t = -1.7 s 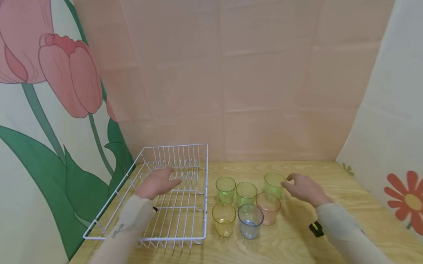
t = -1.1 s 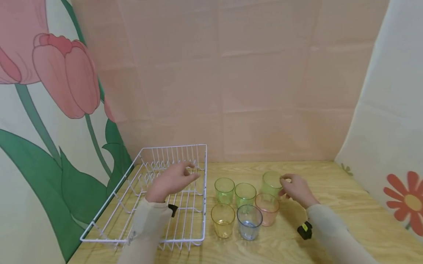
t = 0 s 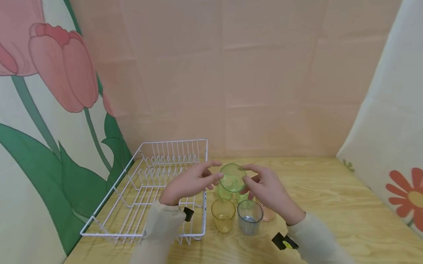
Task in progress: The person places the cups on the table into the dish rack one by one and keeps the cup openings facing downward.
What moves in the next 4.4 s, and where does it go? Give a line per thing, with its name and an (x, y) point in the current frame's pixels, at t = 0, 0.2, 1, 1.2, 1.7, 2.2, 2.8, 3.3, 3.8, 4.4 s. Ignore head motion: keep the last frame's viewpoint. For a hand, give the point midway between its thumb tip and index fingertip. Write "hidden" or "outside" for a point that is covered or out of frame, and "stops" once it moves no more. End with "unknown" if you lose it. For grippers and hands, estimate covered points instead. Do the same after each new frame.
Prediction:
green translucent cup: (233, 178) (232, 179) (233, 182) (234, 183) (232, 182) (231, 182) (232, 183) (231, 184) (231, 186) (229, 187)
left hand: (234, 170) (236, 173) (238, 177) (240, 179) (240, 176) (239, 172) (240, 176) (240, 176) (241, 179) (245, 181)
right hand: (252, 173) (251, 173) (255, 168) (254, 168) (251, 172) (249, 175) (248, 179) (248, 181) (245, 184) (244, 187)

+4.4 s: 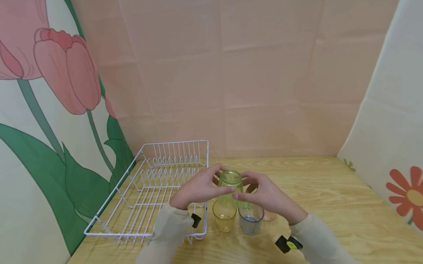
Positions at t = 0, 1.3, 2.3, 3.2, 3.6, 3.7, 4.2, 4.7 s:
green translucent cup: (230, 187) (181, 177) (148, 181) stops
pink translucent cup: (270, 216) (270, 216) (270, 216) (270, 216) (270, 216) (270, 216) (270, 216) (269, 200)
left hand: (245, 181) (190, 171) (156, 181) (156, 181) (154, 178) (154, 178) (153, 177) (160, 170)
right hand: (244, 187) (259, 183) (268, 186) (268, 189) (276, 187) (280, 187) (282, 197) (284, 195)

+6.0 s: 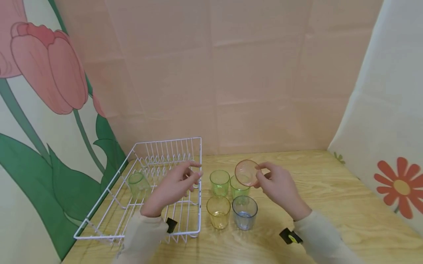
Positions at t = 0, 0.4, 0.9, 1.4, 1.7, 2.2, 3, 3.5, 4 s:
pink translucent cup: (248, 173) (235, 178) (230, 180) (230, 185) stops
left hand: (213, 169) (234, 173) (234, 175) (234, 180) (233, 182) (232, 177) (230, 178) (233, 179) (235, 180)
right hand: (267, 169) (254, 174) (249, 172) (251, 170) (249, 172) (247, 173) (245, 176) (244, 180) (243, 182)

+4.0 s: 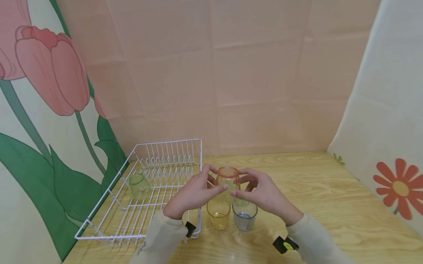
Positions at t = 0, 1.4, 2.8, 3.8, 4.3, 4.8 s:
pink translucent cup: (228, 184) (228, 189) (198, 183) (161, 177) (161, 180) (160, 182)
left hand: (235, 180) (241, 185) (210, 175) (173, 175) (173, 176) (172, 180)
right hand: (243, 183) (241, 189) (249, 187) (253, 189) stops

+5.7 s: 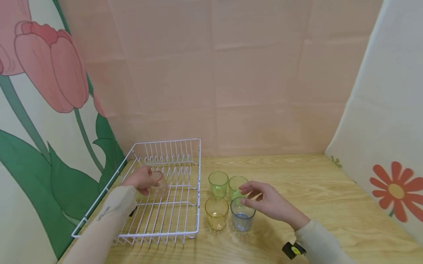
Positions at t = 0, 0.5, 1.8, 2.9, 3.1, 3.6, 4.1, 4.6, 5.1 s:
green translucent cup: (238, 188) (238, 188) (238, 188) (243, 178) (241, 175) (230, 181) (225, 187) stops
left hand: (167, 181) (166, 182) (196, 186) (206, 184) (211, 184) (225, 184) (225, 184) (225, 185) (228, 187)
right hand: (251, 196) (252, 195) (257, 184) (261, 176) (259, 173) (248, 177) (243, 181) (246, 176) (245, 177)

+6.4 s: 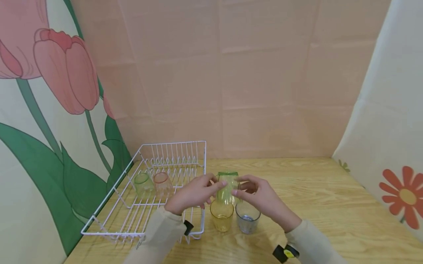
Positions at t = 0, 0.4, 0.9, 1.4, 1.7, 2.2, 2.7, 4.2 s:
green translucent cup: (228, 188) (227, 189) (227, 191) (227, 192) (226, 190) (226, 192) (217, 183) (183, 181)
left hand: (234, 183) (234, 185) (236, 185) (238, 186) (238, 184) (238, 188) (225, 175) (194, 183)
right hand: (244, 185) (243, 187) (243, 191) (242, 192) (243, 195) (243, 196) (245, 192) (251, 193)

